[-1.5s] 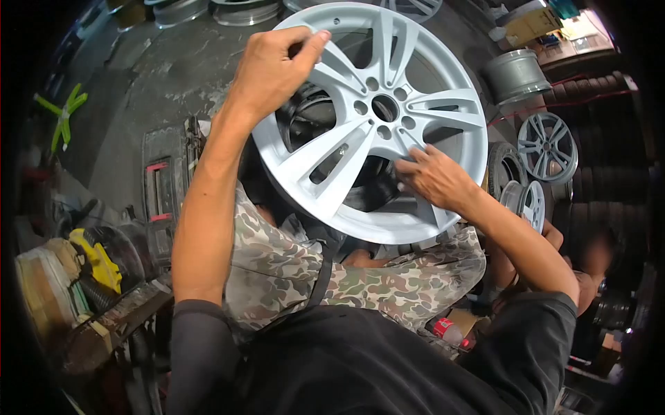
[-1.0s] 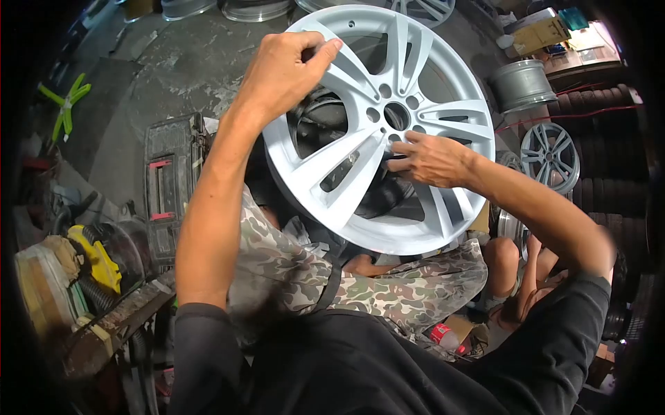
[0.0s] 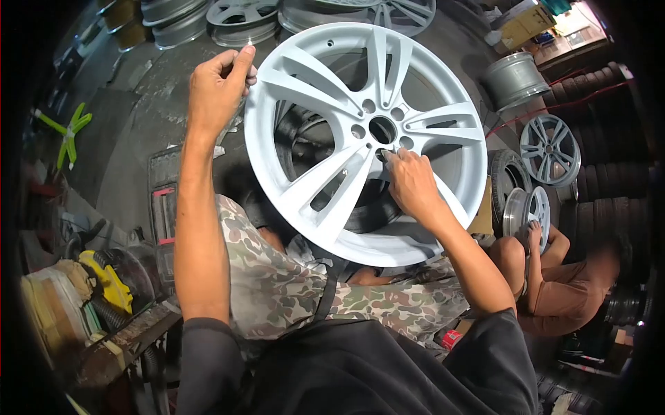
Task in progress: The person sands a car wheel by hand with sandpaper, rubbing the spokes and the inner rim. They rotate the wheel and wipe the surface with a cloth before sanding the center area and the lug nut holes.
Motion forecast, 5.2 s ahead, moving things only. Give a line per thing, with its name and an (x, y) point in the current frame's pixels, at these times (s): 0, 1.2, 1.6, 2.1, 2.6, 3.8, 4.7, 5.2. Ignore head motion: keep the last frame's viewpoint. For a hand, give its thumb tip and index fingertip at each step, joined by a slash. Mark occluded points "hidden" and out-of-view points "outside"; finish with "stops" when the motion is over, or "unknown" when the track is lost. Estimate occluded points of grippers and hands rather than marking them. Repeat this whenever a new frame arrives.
white alloy wheel: (374, 138) (376, 138) (377, 139) (386, 141) (386, 145) (372, 144) (366, 143) (364, 146)
folded sandpaper piece: (383, 156) (385, 158) (374, 189) (362, 224) (365, 248) (323, 241) (356, 164) (317, 236)
left hand: (255, 47)/(253, 73) (259, 62)/(254, 85) (269, 62)/(261, 87) (279, 61)/(271, 86) (293, 57)/(283, 82) (271, 63)/(261, 87) (258, 71)/(250, 92) (262, 72)/(253, 94)
right hand: (396, 181)/(391, 156) (389, 169)/(386, 159) (376, 188)/(375, 203) (357, 224)/(354, 235) (371, 241)/(356, 249) (335, 261)/(325, 240) (364, 161)/(371, 159) (332, 248)/(320, 235)

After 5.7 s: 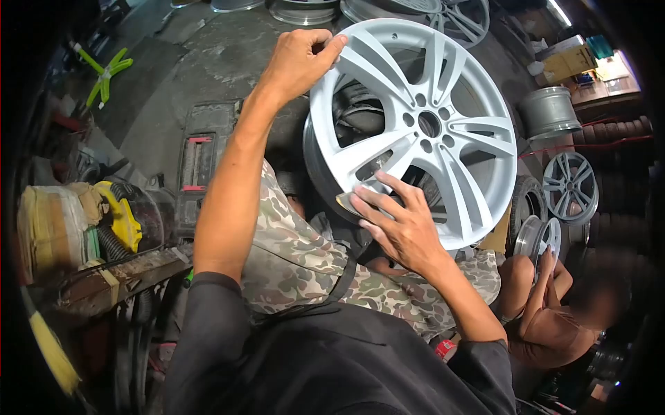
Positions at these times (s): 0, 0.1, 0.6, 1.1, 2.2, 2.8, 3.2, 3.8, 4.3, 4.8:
white alloy wheel: (421, 131) (421, 131) (428, 131) (428, 129) (430, 125) (435, 129) stops
folded sandpaper piece: (349, 203) (346, 203) (396, 171) (366, 138) (317, 83) (336, 79) (336, 90) (485, 178) (473, 172) (464, 180)
left hand: (349, 41)/(332, 59) (349, 40)/(332, 58) (359, 45)/(339, 63) (352, 40)/(333, 58) (293, 41)/(284, 68) (317, 53)/(306, 84) (326, 63)/(305, 89) (337, 96)/(318, 117) (325, 78)/(307, 94) (338, 44)/(310, 54)
right hand: (369, 225)/(355, 198) (367, 228)/(350, 200) (406, 194)/(400, 171) (378, 166)/(375, 143) (320, 104)/(324, 86) (328, 96)/(330, 97) (333, 103)/(333, 106) (484, 178)/(482, 175) (473, 170)/(470, 175) (464, 187)/(461, 189)

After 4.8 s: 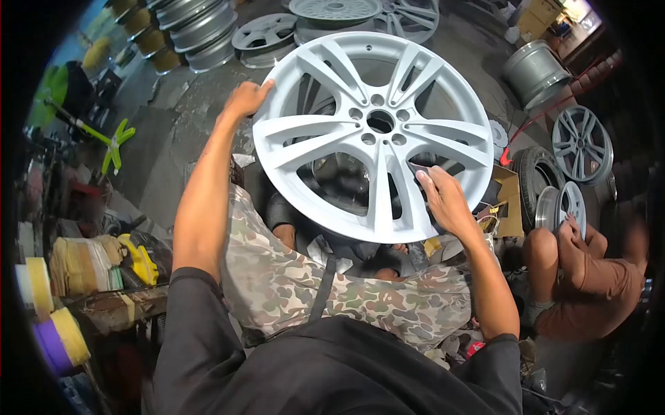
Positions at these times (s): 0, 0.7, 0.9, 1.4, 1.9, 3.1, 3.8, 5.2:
white alloy wheel: (376, 131) (362, 127) (360, 128) (371, 130) (428, 143) (431, 147) (428, 146) (422, 145)
folded sandpaper piece: (420, 170) (396, 163) (404, 219) (404, 224) (430, 173) (397, 225) (389, 178) (373, 239)
left hand: (273, 83)/(258, 98) (357, 215)/(321, 212) (349, 226)/(309, 221) (366, 249)/(333, 235) (422, 180)/(434, 169) (398, 238)/(391, 231) (384, 189)/(380, 180) (356, 262)/(377, 237)
right hand: (419, 177)/(422, 180) (404, 175)/(411, 175) (410, 228)/(419, 223) (406, 237)/(407, 229) (456, 178)/(449, 171) (478, 188)/(479, 187) (488, 182)/(486, 182) (484, 189)/(482, 189)

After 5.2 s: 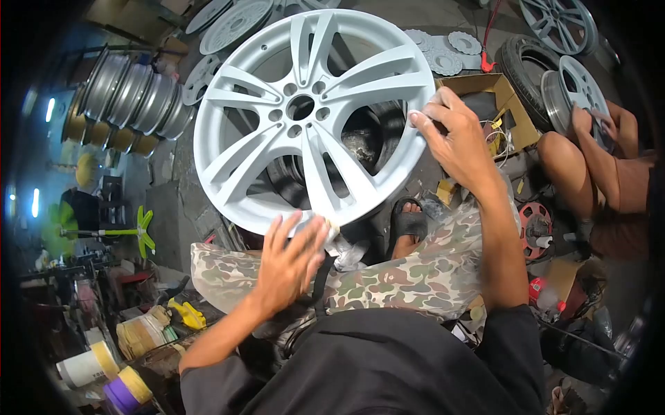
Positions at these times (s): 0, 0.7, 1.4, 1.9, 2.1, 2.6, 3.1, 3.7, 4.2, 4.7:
folded sandpaper piece: (324, 228) (325, 233) (317, 134) (347, 147) (319, 121) (327, 201) (317, 149) (332, 178) (339, 206) (379, 191)
left hand: (318, 256)/(324, 226) (320, 256)/(336, 228) (320, 150)/(323, 127) (340, 168)/(346, 142) (314, 138)/(317, 122) (314, 232)/(322, 199) (312, 168)/(315, 145) (329, 191)/(326, 188) (338, 217)/(328, 225) (372, 202)/(380, 192)
right hand: (415, 116)/(419, 115) (413, 119)/(422, 121) (406, 107)/(414, 111) (404, 111)/(413, 115) (401, 114)/(408, 113) (402, 115)/(411, 116) (395, 121)/(403, 119) (423, 126)/(431, 125) (432, 125)/(441, 127) (436, 119)/(445, 120)

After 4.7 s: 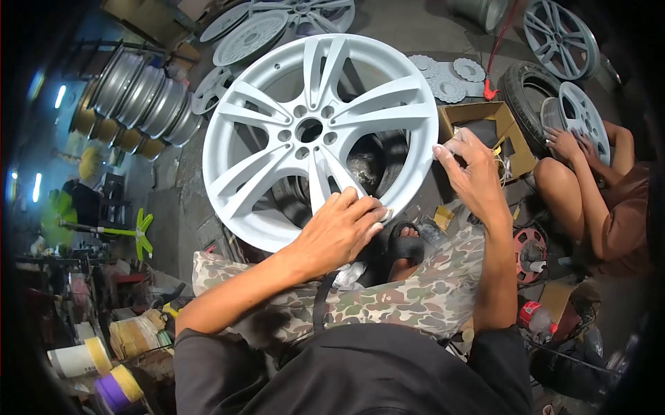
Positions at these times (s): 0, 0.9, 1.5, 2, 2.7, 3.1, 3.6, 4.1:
folded sandpaper piece: (381, 215) (372, 200) (356, 190) (318, 142) (359, 201) (362, 241) (339, 162) (341, 252)
left hand: (375, 225)/(382, 216) (369, 200)/(361, 197) (342, 213)/(350, 187) (315, 154)/(316, 142) (338, 231)/(350, 203) (340, 264)/(362, 240) (332, 188)/(336, 163) (326, 279)/(341, 252)
right hand: (438, 150)/(446, 151) (445, 154)/(451, 158) (446, 157)/(454, 163) (432, 156)/(441, 159) (437, 159)/(445, 159) (436, 162)/(445, 163) (433, 156)/(442, 158) (441, 151)/(449, 154)

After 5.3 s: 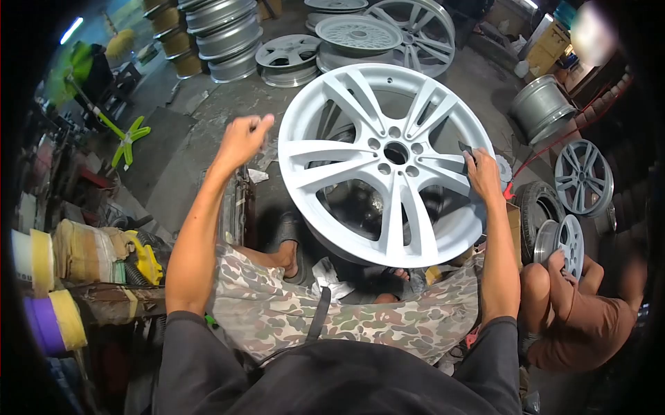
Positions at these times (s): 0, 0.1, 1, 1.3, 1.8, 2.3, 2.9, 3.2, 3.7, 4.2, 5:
white alloy wheel: (393, 160) (393, 160) (391, 159) (378, 156) (378, 154) (371, 157) (367, 159) (373, 157) (374, 159) (374, 155) (372, 153)
folded sandpaper piece: (467, 150) (461, 152) (463, 154) (449, 172) (408, 243) (374, 238) (414, 246) (356, 248) (406, 251) (430, 216) (415, 200)
left hand: (273, 118)/(263, 139) (274, 136)/(266, 164) (291, 149)/(289, 167) (288, 106)/(278, 119) (276, 100)/(268, 108) (303, 112)/(295, 113) (310, 134)/(300, 133) (320, 142)/(307, 143) (374, 222)/(367, 211) (386, 277)/(385, 246) (362, 253)/(348, 234)
right hand: (465, 154)/(471, 156) (461, 149)/(467, 157) (459, 149)/(471, 159) (447, 168)/(458, 184) (411, 252)/(411, 241) (372, 235)/(383, 241) (417, 249)/(412, 242) (352, 273)/(348, 250) (399, 271)/(401, 250) (436, 226)/(429, 208) (424, 208)/(414, 193)

